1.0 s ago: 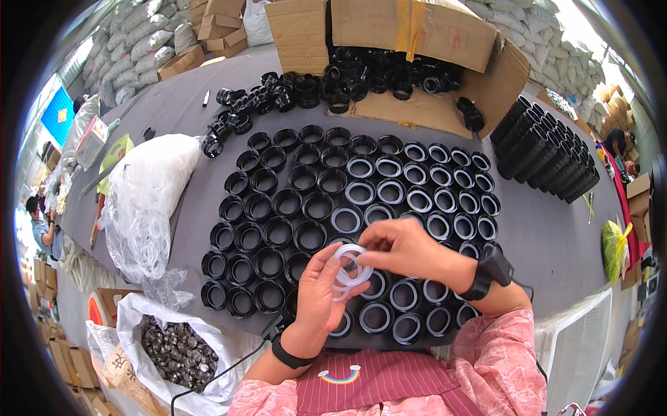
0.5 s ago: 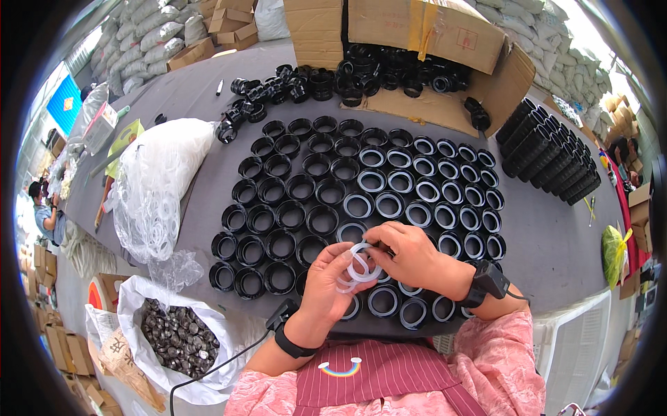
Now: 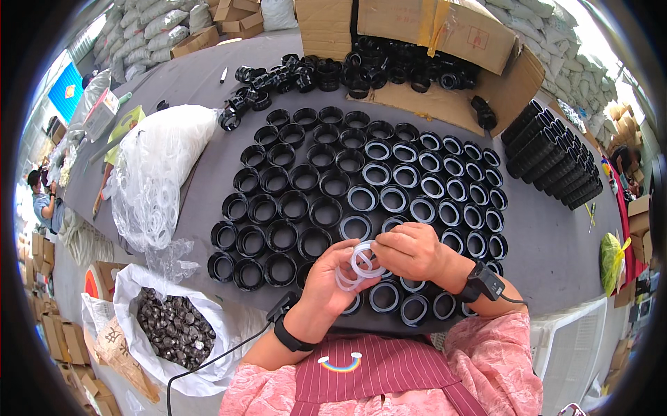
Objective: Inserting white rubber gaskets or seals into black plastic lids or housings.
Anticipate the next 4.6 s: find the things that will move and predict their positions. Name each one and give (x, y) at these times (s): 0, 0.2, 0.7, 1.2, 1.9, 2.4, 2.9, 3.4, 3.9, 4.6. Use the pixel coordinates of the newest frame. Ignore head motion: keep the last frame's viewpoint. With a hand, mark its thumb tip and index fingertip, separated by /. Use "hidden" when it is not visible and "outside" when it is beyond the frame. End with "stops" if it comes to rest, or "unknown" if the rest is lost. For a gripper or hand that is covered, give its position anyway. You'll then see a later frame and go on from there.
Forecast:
white rubber gasket: hidden (368, 261) (373, 265) (411, 140) (407, 137) (403, 133) stops
white rubber gasket: hidden hidden hidden (329, 233) (325, 237) (333, 227) (365, 198) (383, 129) (377, 132) (376, 130)
white rubber gasket: hidden hidden hidden hidden hidden hidden (321, 235) (322, 241) (319, 242) (341, 176)
white rubber gasket: (351, 274) (353, 275) (359, 271) (318, 251) (315, 254) (325, 245) (313, 250) (312, 252) (309, 253) (268, 264)
left hand: (349, 249)/(355, 241) (351, 251)/(359, 243) (350, 250)/(356, 241) (307, 233)/(309, 223) (304, 235)/(307, 228) (313, 228)/(318, 221) (304, 229)/(307, 224) (302, 233)/(303, 228) (299, 235)/(300, 228) (261, 243)/(260, 235)
right hand: (386, 259)/(380, 248) (389, 261)/(385, 253) (394, 277)/(398, 272) (424, 142)/(422, 143) (418, 132)/(418, 134) (351, 214)/(352, 212) (378, 182)/(377, 184) (391, 128)/(392, 126) (388, 130)/(390, 129) (348, 163)/(347, 166)

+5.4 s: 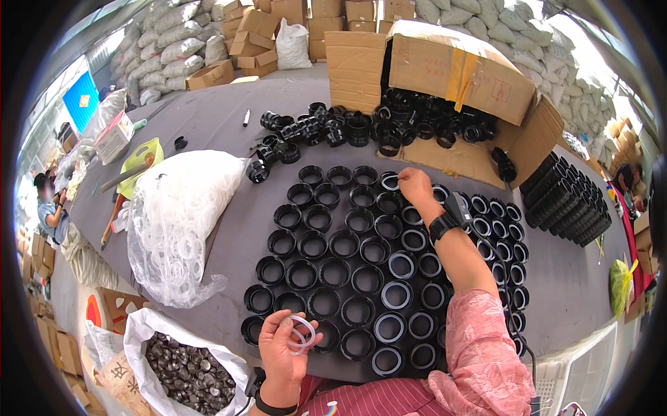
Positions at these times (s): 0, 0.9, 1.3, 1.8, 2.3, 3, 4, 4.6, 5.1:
white rubber gasket: (300, 332) (305, 320) (363, 185) (365, 174) (358, 173) (342, 186) (342, 186) hidden hidden
white rubber gasket: (298, 336) (308, 325) (287, 330) (288, 326) (290, 316) (292, 305) (306, 256) (344, 175) (351, 173)
left hand: (288, 320)/(286, 313) (290, 307)/(290, 286) (272, 310)/(273, 294) (274, 306)/(276, 291) (278, 300)/(279, 287) (272, 309)/(282, 303) (273, 319)/(257, 299) (226, 331)/(223, 323) (208, 311)/(205, 304)
right hand: (402, 181)/(401, 177) (322, 302)/(321, 299) (377, 180)/(376, 182) (378, 169)/(378, 168) (363, 169)/(366, 169) (300, 295)/(303, 298) (317, 243)/(313, 243) (355, 171)/(353, 172) (351, 169)/(356, 168)

